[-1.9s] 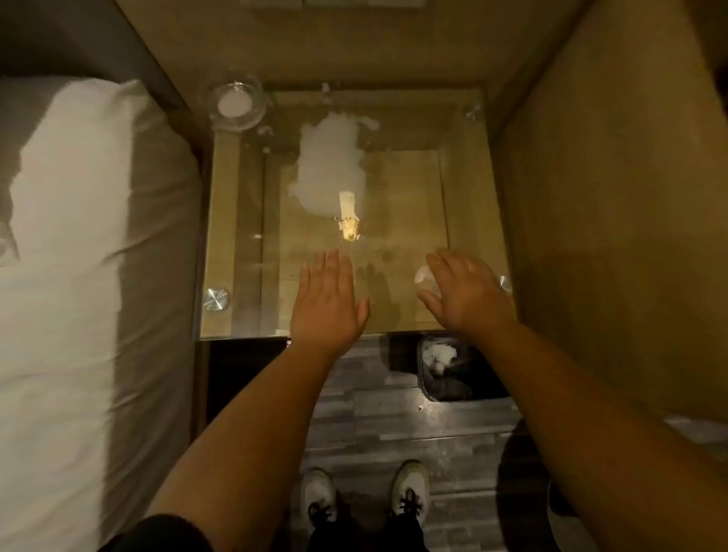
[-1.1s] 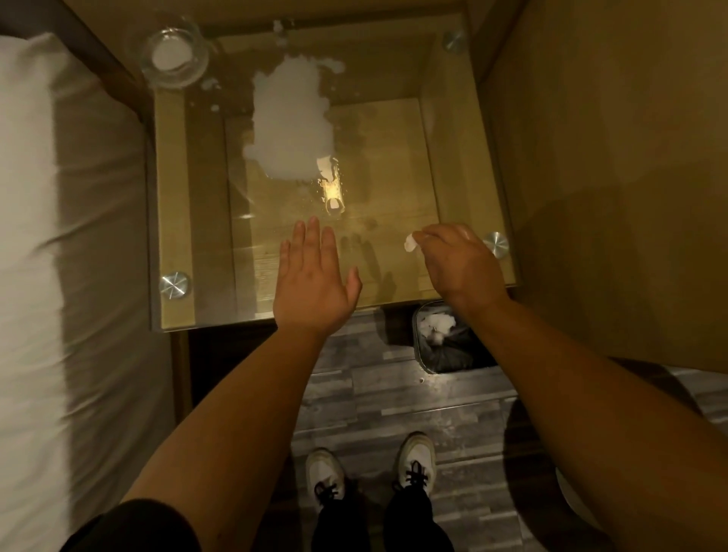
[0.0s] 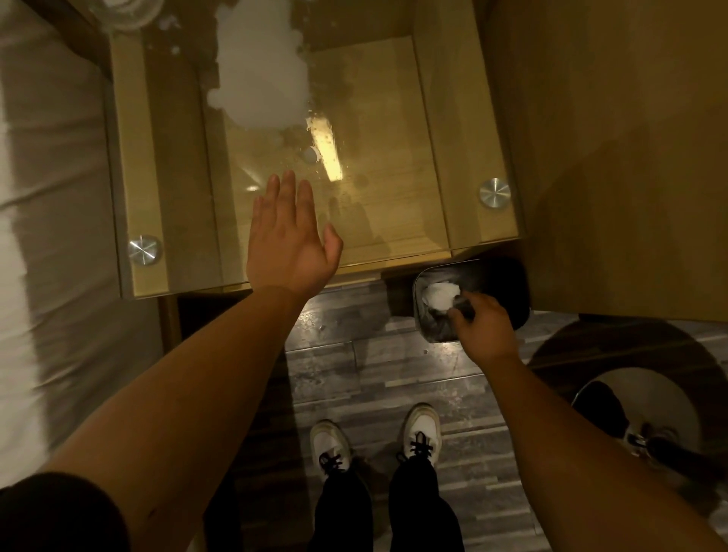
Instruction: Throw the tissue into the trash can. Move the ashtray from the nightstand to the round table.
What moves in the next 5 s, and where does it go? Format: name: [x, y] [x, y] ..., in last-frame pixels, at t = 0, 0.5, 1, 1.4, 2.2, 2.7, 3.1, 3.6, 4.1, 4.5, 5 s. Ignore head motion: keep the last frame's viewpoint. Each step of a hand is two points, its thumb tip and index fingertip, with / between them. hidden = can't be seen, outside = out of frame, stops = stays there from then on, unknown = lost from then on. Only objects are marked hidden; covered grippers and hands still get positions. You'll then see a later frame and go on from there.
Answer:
round glass ashtray: [125, 8] [125, 8] [125, 8] [125, 8] outside outside outside outside outside outside outside
left hand: [327, 223]/[298, 183] [328, 223]/[299, 184] [200, 201]/[133, 138] [65, 139]/outside [138, 27]/outside [124, 2]/outside outside outside outside outside outside
right hand: [451, 311]/[461, 295] [440, 321]/[447, 303] [306, 226]/[319, 177] [139, 128]/[158, 64] [141, 18]/outside [137, 14]/outside outside outside unknown

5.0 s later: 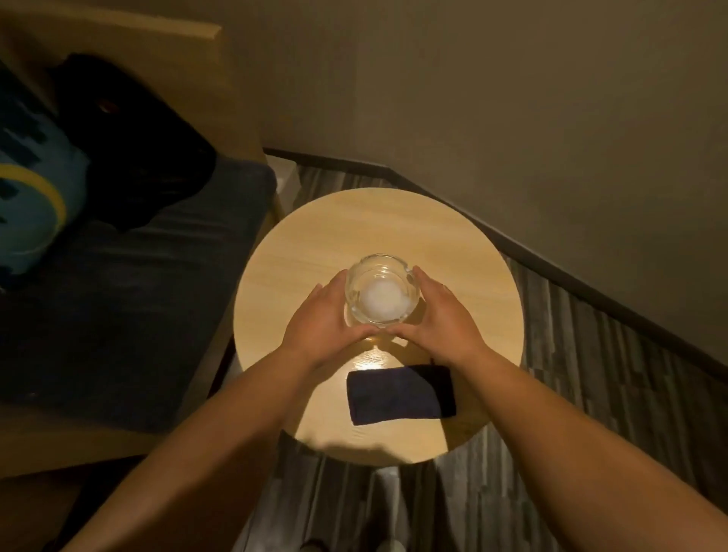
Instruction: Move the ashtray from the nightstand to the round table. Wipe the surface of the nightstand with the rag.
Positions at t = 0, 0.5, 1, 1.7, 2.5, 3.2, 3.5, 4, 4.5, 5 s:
round glass ashtray: [382, 291] [399, 301] [397, 301] [399, 305] [399, 305] [399, 305] [399, 305] hidden hidden hidden
dark blue folded rag: [400, 394] [400, 394] [400, 394] [400, 394] [401, 417] [338, 527] outside outside outside outside
left hand: [386, 325]/[362, 268] [402, 330]/[379, 281] [395, 333]/[371, 280] [376, 344]/[357, 311] [444, 468]/[426, 390] [326, 537]/[330, 500] outside outside outside outside
right hand: [381, 327]/[409, 264] [396, 333]/[424, 278] [398, 333]/[425, 278] [435, 343]/[455, 302] [486, 420]/[501, 377] [402, 442]/[407, 397] [221, 520]/[228, 458] outside outside outside

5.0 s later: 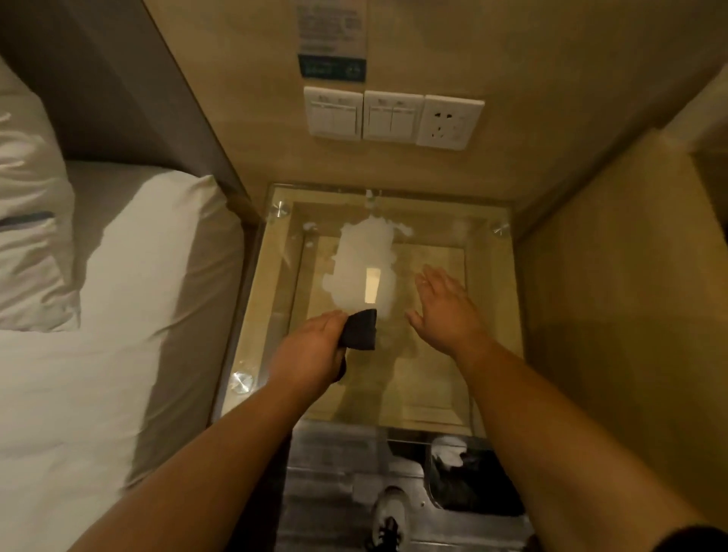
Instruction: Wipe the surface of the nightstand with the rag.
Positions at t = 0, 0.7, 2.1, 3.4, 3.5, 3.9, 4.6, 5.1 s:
dark blue folded rag: [356, 333] [301, 264] [276, 345] [332, 195] [333, 197] [331, 207] [318, 267] [308, 321]
left hand: [340, 344]/[349, 325] [294, 242]/[296, 241] [292, 372]/[292, 337] [345, 209]/[348, 182] [348, 211]/[350, 185] [347, 220]/[348, 196] [335, 285]/[336, 256] [325, 346]/[327, 313]

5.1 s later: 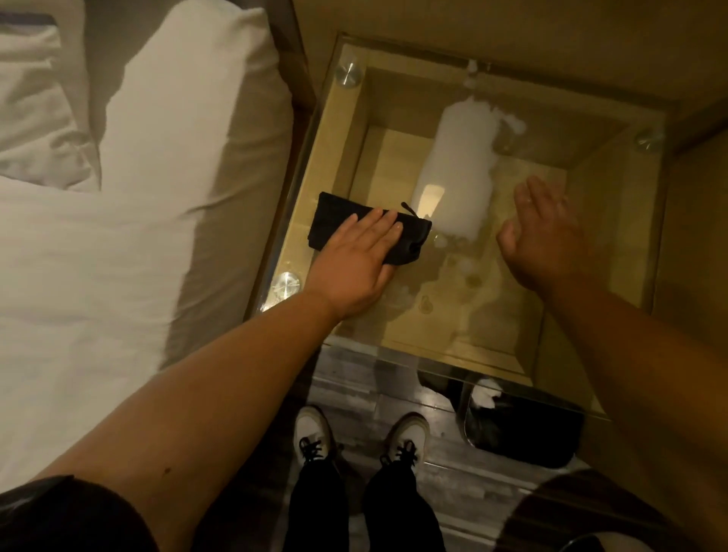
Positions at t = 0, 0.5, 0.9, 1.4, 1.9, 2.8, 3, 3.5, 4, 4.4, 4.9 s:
dark blue folded rag: [369, 229] [356, 313] [374, 386] [423, 130] [458, 71] [402, 225] [391, 256] [375, 315] [411, 359] [448, 130] [496, 79]
left hand: [390, 261]/[396, 222] [376, 352]/[381, 309] [376, 403]/[377, 391] [426, 101]/[423, 117] [475, 99]/[487, 62] [422, 258]/[430, 219] [411, 292]/[420, 249] [398, 351]/[405, 306] [400, 344]/[407, 361] [458, 88]/[454, 106] [517, 111]/[530, 76]

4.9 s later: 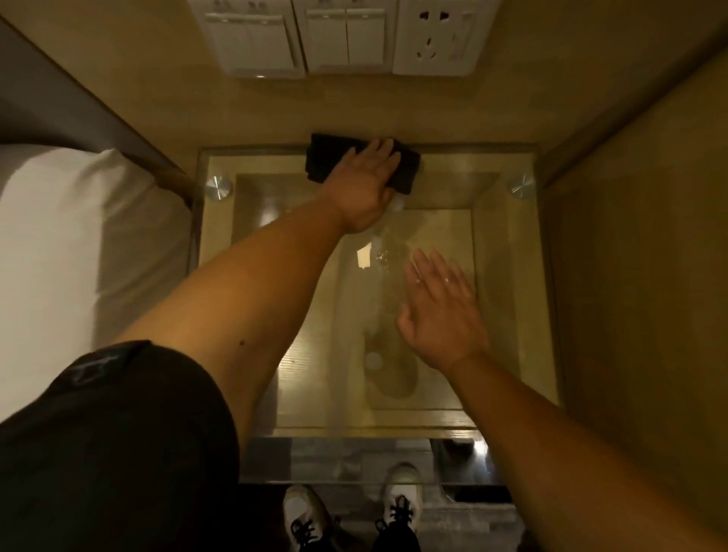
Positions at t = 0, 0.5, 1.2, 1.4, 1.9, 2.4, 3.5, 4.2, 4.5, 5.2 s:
dark blue folded rag: [362, 163] [341, 239] [319, 427] [318, 452] [316, 466] [343, 526] [380, 235] [359, 442] [356, 466] [387, 519]
left hand: [390, 188]/[394, 151] [369, 270]/[376, 231] [347, 471]/[355, 417] [346, 499]/[352, 443] [345, 514]/[352, 460] [333, 484]/[351, 484] [409, 264]/[416, 224] [392, 488]/[394, 435] [389, 514]/[391, 459] [375, 502]/[387, 503]
right hand: [407, 304]/[412, 263] [408, 306]/[413, 268] [410, 304]/[411, 265] [409, 305]/[411, 265] [409, 306]/[412, 266] [460, 326]/[467, 284] [461, 326]/[466, 285] [464, 328]/[468, 287] [466, 332]/[471, 292] [487, 342]/[490, 301]

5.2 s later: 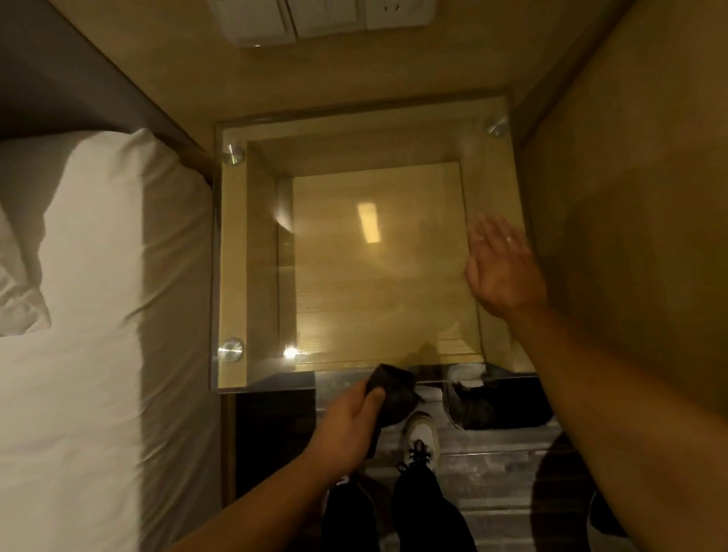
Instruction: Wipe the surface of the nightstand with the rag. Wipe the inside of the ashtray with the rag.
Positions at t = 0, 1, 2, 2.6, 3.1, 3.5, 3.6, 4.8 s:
dark blue folded rag: [390, 399] [412, 158] [377, 361] [338, 381] [376, 470] outside outside outside
left hand: [379, 385]/[391, 390] [440, 184]/[445, 150] [406, 394]/[413, 353] [341, 401]/[373, 371] [351, 466]/[389, 438] outside outside outside
right hand: [471, 259]/[473, 227] [475, 259]/[478, 228] [463, 296]/[472, 265] [462, 365]/[472, 333] [509, 466]/[523, 421] outside outside outside

